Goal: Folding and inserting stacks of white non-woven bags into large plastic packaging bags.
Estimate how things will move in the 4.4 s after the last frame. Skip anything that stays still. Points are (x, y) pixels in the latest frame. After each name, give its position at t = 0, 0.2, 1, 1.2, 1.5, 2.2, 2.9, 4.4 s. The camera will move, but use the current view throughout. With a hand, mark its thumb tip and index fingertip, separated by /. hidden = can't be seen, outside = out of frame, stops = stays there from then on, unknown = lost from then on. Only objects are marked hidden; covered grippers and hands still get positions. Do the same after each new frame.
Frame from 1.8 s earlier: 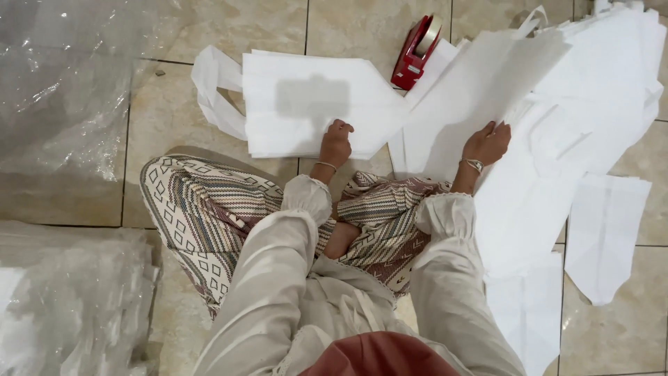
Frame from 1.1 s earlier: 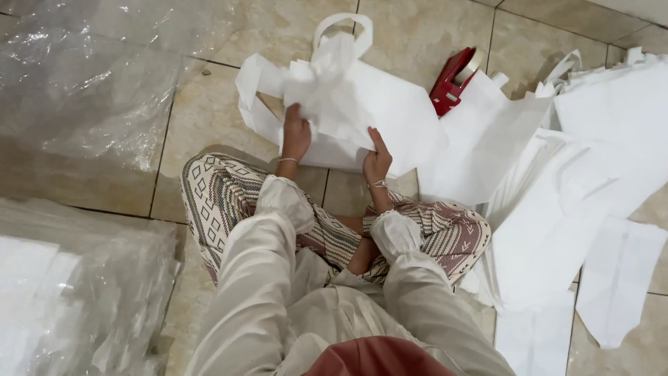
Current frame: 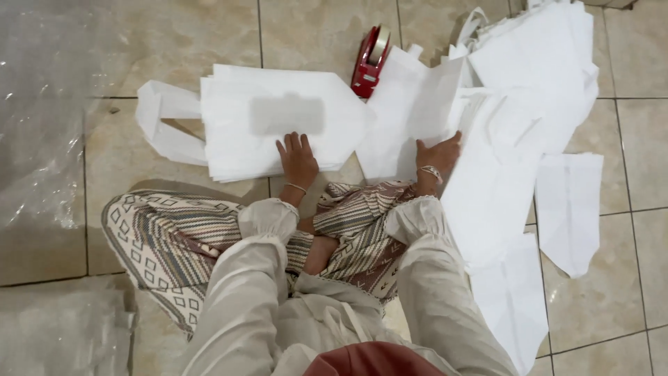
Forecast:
stack of white non-woven bags: (273, 123) (273, 123) (273, 123) (273, 123) (273, 123) (273, 123) (266, 124) (259, 116)
small bunch of white bags: (412, 115) (409, 113) (362, 69) (306, 92) (284, 107) (278, 114) hidden hidden
left hand: (306, 156)/(303, 138) (344, 162)/(344, 141) (249, 156)/(240, 119) (249, 156)/(243, 134) (190, 118)/(193, 121) (289, 161)/(287, 148) (256, 148)/(248, 128) (313, 137)/(305, 123)
right hand: (420, 140)/(460, 131) (423, 141)/(433, 139) (336, 148)/(335, 137) (320, 163)/(317, 151) (326, 159)/(319, 152) (329, 171)/(325, 161) (341, 153)/(359, 143) (351, 124)/(353, 120)

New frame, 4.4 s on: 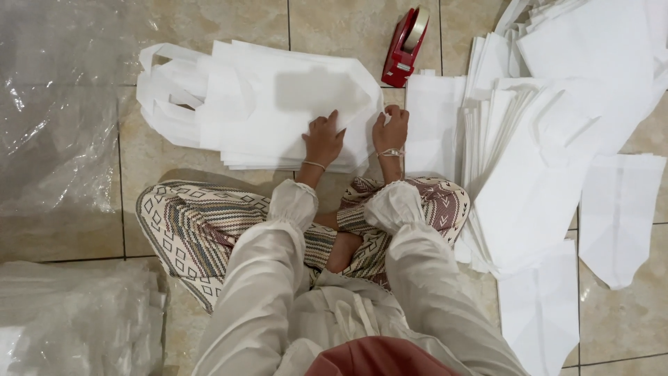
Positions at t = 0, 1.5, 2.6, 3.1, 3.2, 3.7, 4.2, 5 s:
stack of white non-woven bags: (290, 108) (307, 111) (302, 110) (295, 110) (293, 112) (289, 109) (291, 111) (295, 107)
left hand: (343, 129)/(336, 114) (352, 128)/(343, 115) (347, 136)/(339, 119) (357, 140)/(344, 122) (361, 147)/(344, 123) (343, 136)/(336, 117) (351, 141)/(342, 121) (341, 133)/(337, 116)
right hand: (384, 115)/(386, 111) (379, 127)/(380, 130) (373, 126)/(388, 124) (374, 118)/(378, 115) (369, 116)/(372, 112) (378, 127)/(398, 119) (378, 119)/(374, 118) (378, 130)/(401, 122)

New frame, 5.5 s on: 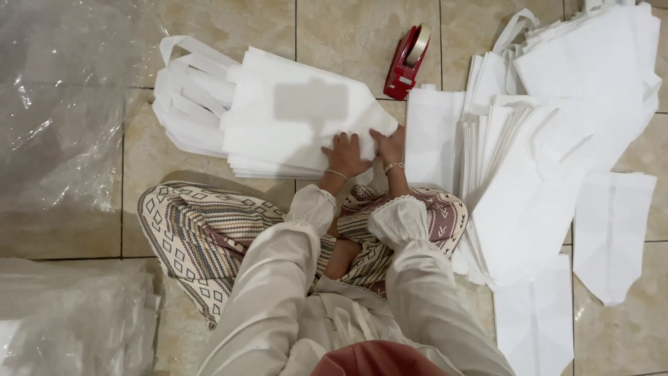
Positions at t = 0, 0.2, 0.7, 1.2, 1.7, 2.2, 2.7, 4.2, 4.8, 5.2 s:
stack of white non-woven bags: (303, 115) (305, 119) (313, 125) (310, 146) (297, 100) (294, 130) (299, 115) (308, 113) (307, 122) (305, 124)
left hand: (370, 163)/(356, 141) (330, 130)/(321, 117) (264, 124)/(237, 119) (258, 143)/(237, 132) (238, 109)/(204, 89) (244, 131)/(214, 114) (243, 115)/(211, 96) (253, 135)/(237, 106) (247, 131)/(231, 121) (252, 127)/(238, 113)
right hand: (366, 122)/(385, 119) (379, 141)/(395, 129) (377, 145)/(390, 131) (369, 159)/(382, 151) (377, 138)/(393, 130) (377, 144)/(383, 137) (382, 137)/(389, 127) (392, 138)/(400, 123) (381, 133)/(394, 112) (374, 134)/(385, 117)

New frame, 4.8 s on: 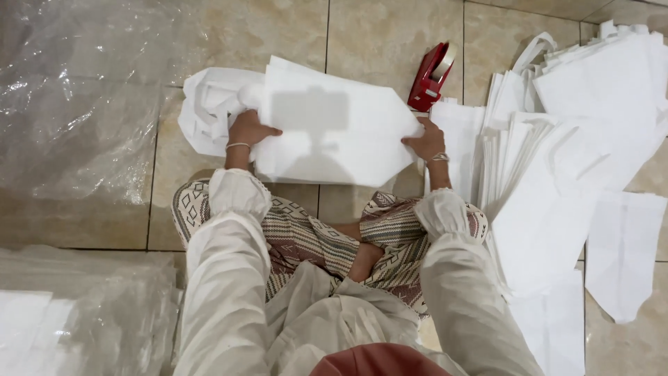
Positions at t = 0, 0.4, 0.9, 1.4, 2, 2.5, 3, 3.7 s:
small bunch of white bags: (545, 207) (545, 207) (545, 207) (545, 207) (523, 192) (428, 158) (401, 104) (333, 123)
left hand: (279, 131)/(261, 121) (281, 127)/(268, 114) (324, 153)/(324, 143) (434, 174)/(431, 165) (502, 154)/(471, 148) (395, 133)/(387, 108) (287, 148)/(287, 125) (210, 116)/(197, 99)
right hand: (403, 140)/(416, 120) (396, 141)/(407, 124) (381, 143)/(386, 124) (503, 186)/(553, 179) (493, 210)/(493, 192) (402, 148)/(405, 125) (379, 155)/(380, 129) (307, 175)/(303, 146)

